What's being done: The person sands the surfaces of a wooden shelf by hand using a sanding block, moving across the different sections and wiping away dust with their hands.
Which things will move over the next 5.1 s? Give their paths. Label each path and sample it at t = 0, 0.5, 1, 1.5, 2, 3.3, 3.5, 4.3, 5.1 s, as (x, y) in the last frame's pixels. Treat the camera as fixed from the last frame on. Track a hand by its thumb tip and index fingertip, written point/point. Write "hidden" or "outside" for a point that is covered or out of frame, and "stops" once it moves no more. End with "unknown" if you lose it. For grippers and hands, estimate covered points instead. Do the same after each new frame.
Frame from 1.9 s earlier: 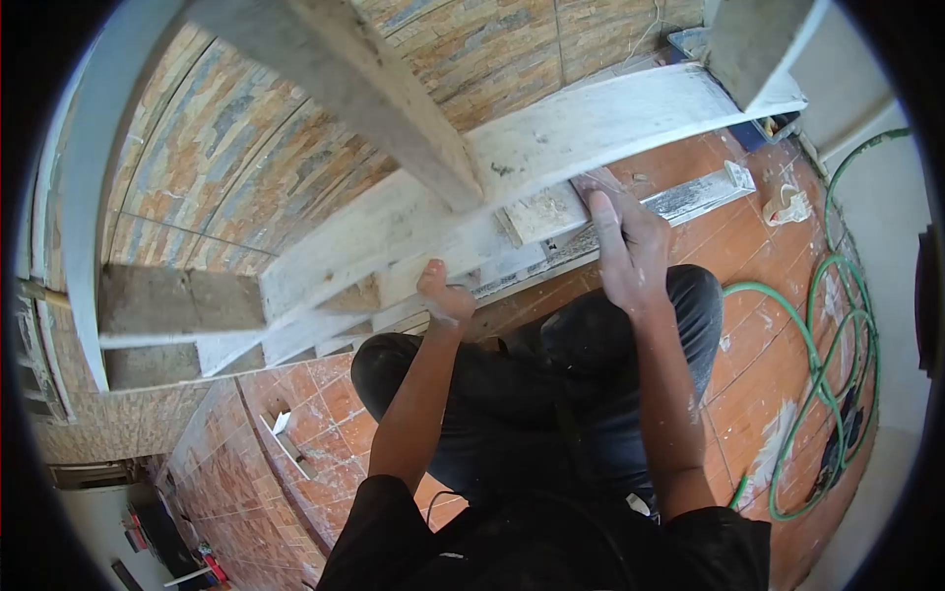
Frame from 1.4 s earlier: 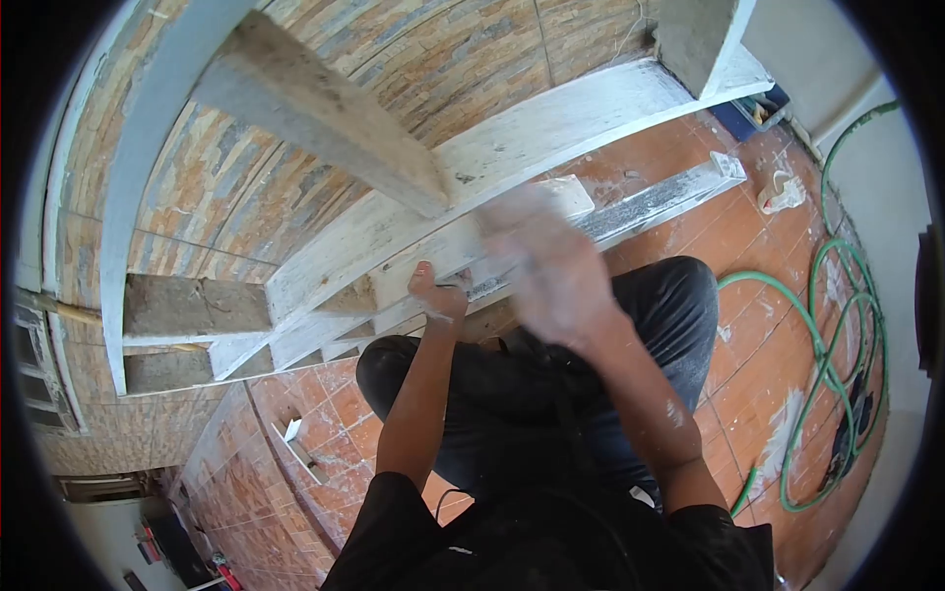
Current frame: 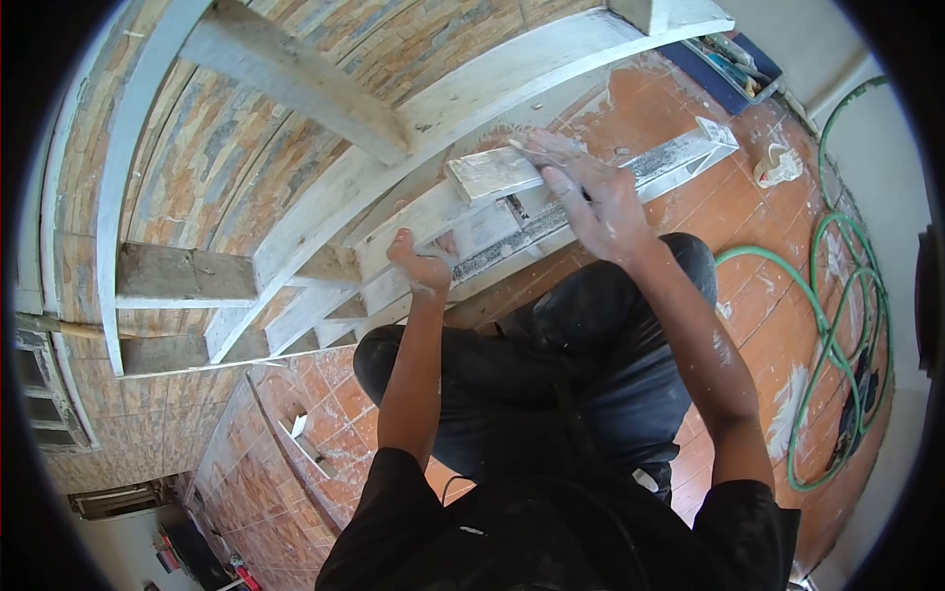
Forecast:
reddish-brown sandpaper piece: (543, 157) (514, 144) (421, 128) (422, 160) (479, 148) (516, 145) (480, 147) (511, 134) (525, 139)
left hand: (391, 224)/(433, 216) (386, 208)/(431, 204) (388, 182)/(425, 194) (405, 203)/(445, 204) (399, 208)/(438, 213) (401, 221)/(438, 226) (396, 211)/(438, 202) (394, 217)/(431, 207) (430, 227)/(442, 209)
right hand: (546, 174)/(532, 150) (520, 169)/(498, 143) (431, 143)/(416, 117) (436, 167)/(426, 149) (487, 163)/(467, 147) (521, 176)/(500, 161) (483, 180)/(467, 164) (518, 159)/(504, 137) (529, 147)/(520, 129)

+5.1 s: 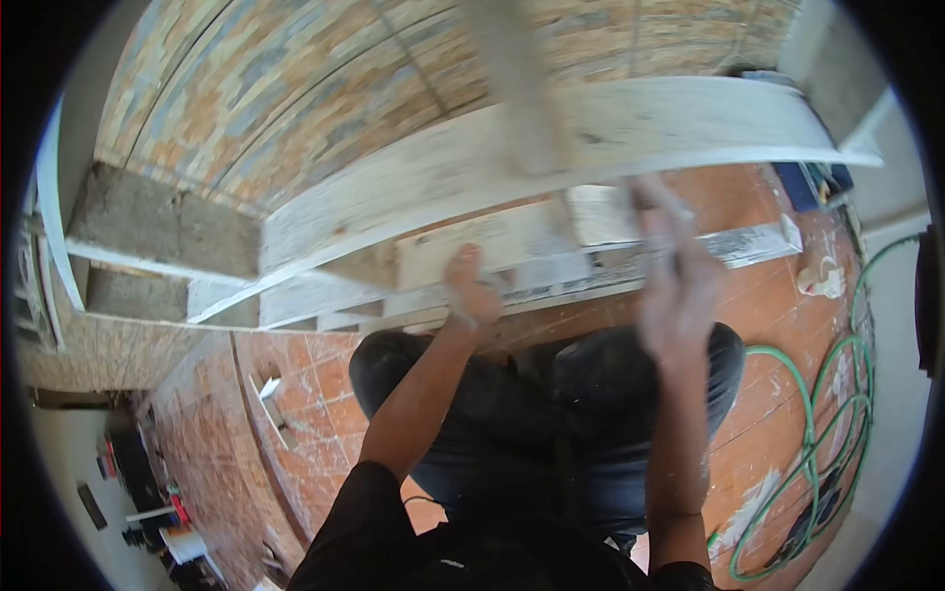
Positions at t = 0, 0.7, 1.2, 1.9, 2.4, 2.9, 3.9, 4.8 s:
reddish-brown sandpaper piece: (647, 204) (572, 200) (623, 200) (538, 174) (539, 151) (565, 155) (613, 166) (556, 169)
left hand: (488, 253)/(507, 234) (421, 221)/(479, 217) (393, 208)/(461, 193) (420, 209)/(473, 207) (388, 207)/(434, 199) (359, 196)/(412, 198) (427, 219)/(497, 219) (440, 194)/(473, 173)
right hand: (650, 217)/(642, 188) (592, 243)/(588, 192) (610, 236)/(605, 196) (500, 215)/(511, 210) (508, 219)/(510, 216) (540, 230)/(542, 224) (602, 189)/(596, 173) (573, 202)/(560, 157)

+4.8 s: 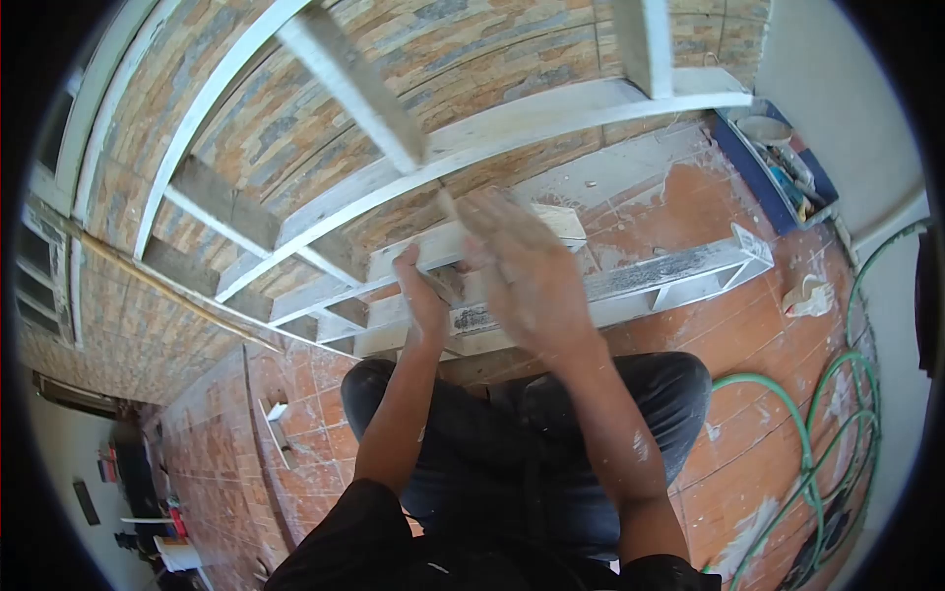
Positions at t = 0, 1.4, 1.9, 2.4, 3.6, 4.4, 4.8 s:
reddish-brown sandpaper piece: (465, 219) (548, 224) (481, 239) (513, 217) (586, 222) (569, 231) (605, 243)
left hand: (405, 242)/(436, 225) (416, 252)/(444, 227) (417, 256)/(446, 236) (429, 247)/(450, 254) (436, 256)/(459, 262) (437, 265)/(458, 251) (446, 283)/(450, 263)
right hand: (479, 242)/(468, 210) (547, 240)/(544, 213) (488, 255)/(482, 226) (510, 245)/(513, 216) (586, 246)/(582, 239) (569, 260)/(572, 242) (594, 275)/(600, 254)

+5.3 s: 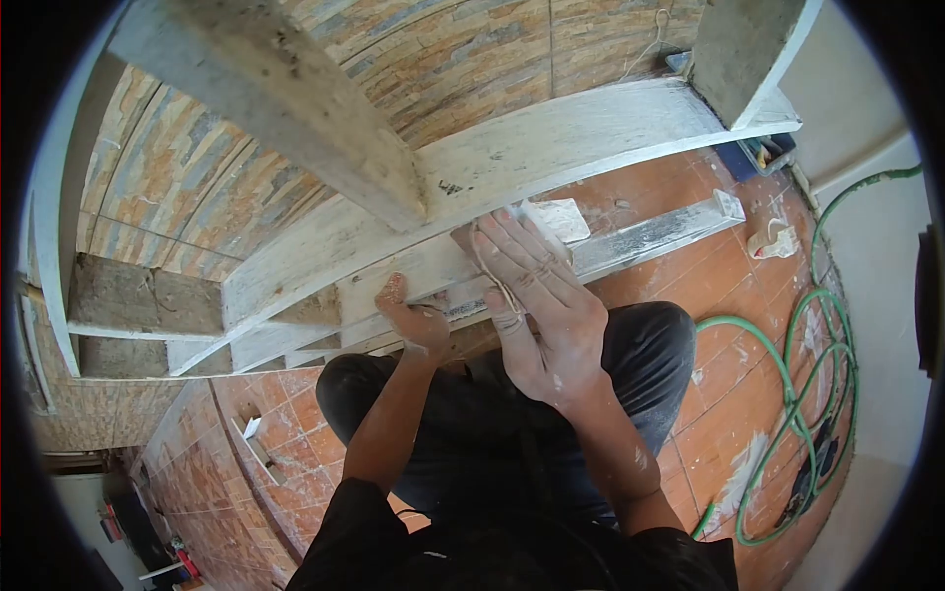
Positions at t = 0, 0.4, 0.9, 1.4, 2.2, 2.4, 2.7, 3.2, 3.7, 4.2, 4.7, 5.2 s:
reddish-brown sandpaper piece: (475, 241) (488, 230) (566, 209) (525, 188) (535, 226) (538, 222) (542, 216) (549, 232) (635, 282) (633, 319) (623, 307) (620, 296)
left hand: (399, 275)/(392, 242) (400, 271)/(404, 241) (401, 267)/(406, 251) (406, 264)/(413, 239) (428, 267)/(409, 248) (432, 257)/(404, 234) (428, 257)/(410, 231) (387, 249)/(411, 247) (374, 264)/(407, 234) (380, 278)/(388, 244) (380, 282)/(379, 253) (385, 273)/(395, 249)
right hand: (517, 263)/(502, 224) (508, 257)/(496, 219) (556, 240)/(553, 207) (542, 226)/(543, 195) (549, 253)/(549, 216) (541, 242)/(548, 201) (544, 227)/(553, 194) (564, 264)/(565, 229) (678, 287)/(648, 271) (646, 301)/(646, 296) (637, 292)/(639, 282) (671, 285)/(643, 268)

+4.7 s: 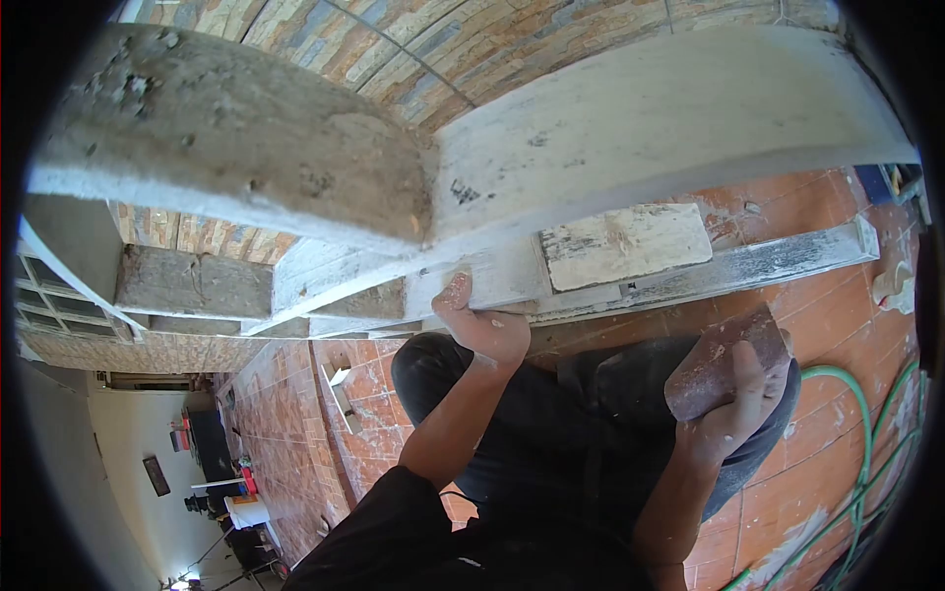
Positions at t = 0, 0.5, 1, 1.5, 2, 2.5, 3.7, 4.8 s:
reddish-brown sandpaper piece: (723, 365) (725, 344) (712, 353) (751, 375) (407, 274) (436, 272) (452, 278) (422, 271)
left hand: (453, 279)/(460, 243) (452, 274)/(469, 246) (577, 323)/(562, 272) (568, 280)/(573, 249) (543, 240)/(547, 179) (598, 256)/(546, 203) (597, 255)/(589, 211) (568, 291)/(572, 227)
right hand: (744, 351)/(750, 335) (786, 349)/(760, 314) (782, 389)/(772, 345) (740, 395)/(804, 412) (398, 282)/(402, 243) (444, 292)/(420, 257) (457, 313)/(460, 274) (423, 317)/(417, 269)

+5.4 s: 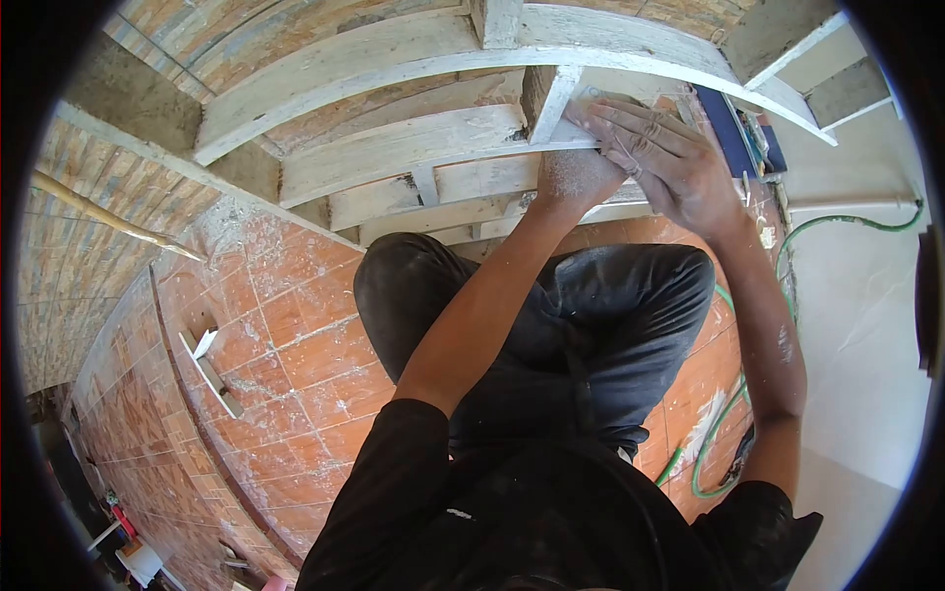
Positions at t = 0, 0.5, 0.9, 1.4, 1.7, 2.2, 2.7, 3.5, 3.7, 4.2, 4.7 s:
reddish-brown sandpaper piece: (598, 118) (572, 114) (567, 107) (562, 105) (572, 115) (572, 94) (580, 96) (576, 80) (578, 84) (574, 76) (576, 102)
right hand: (620, 163)/(596, 116) (545, 157)/(559, 86) (572, 157)/(562, 109) (573, 154)/(567, 105) (555, 181)/(571, 132) (550, 151)/(566, 108) (538, 162)/(558, 107) (544, 152)/(558, 101) (545, 159)/(559, 106) (545, 144)/(549, 98) (566, 169)/(561, 126)

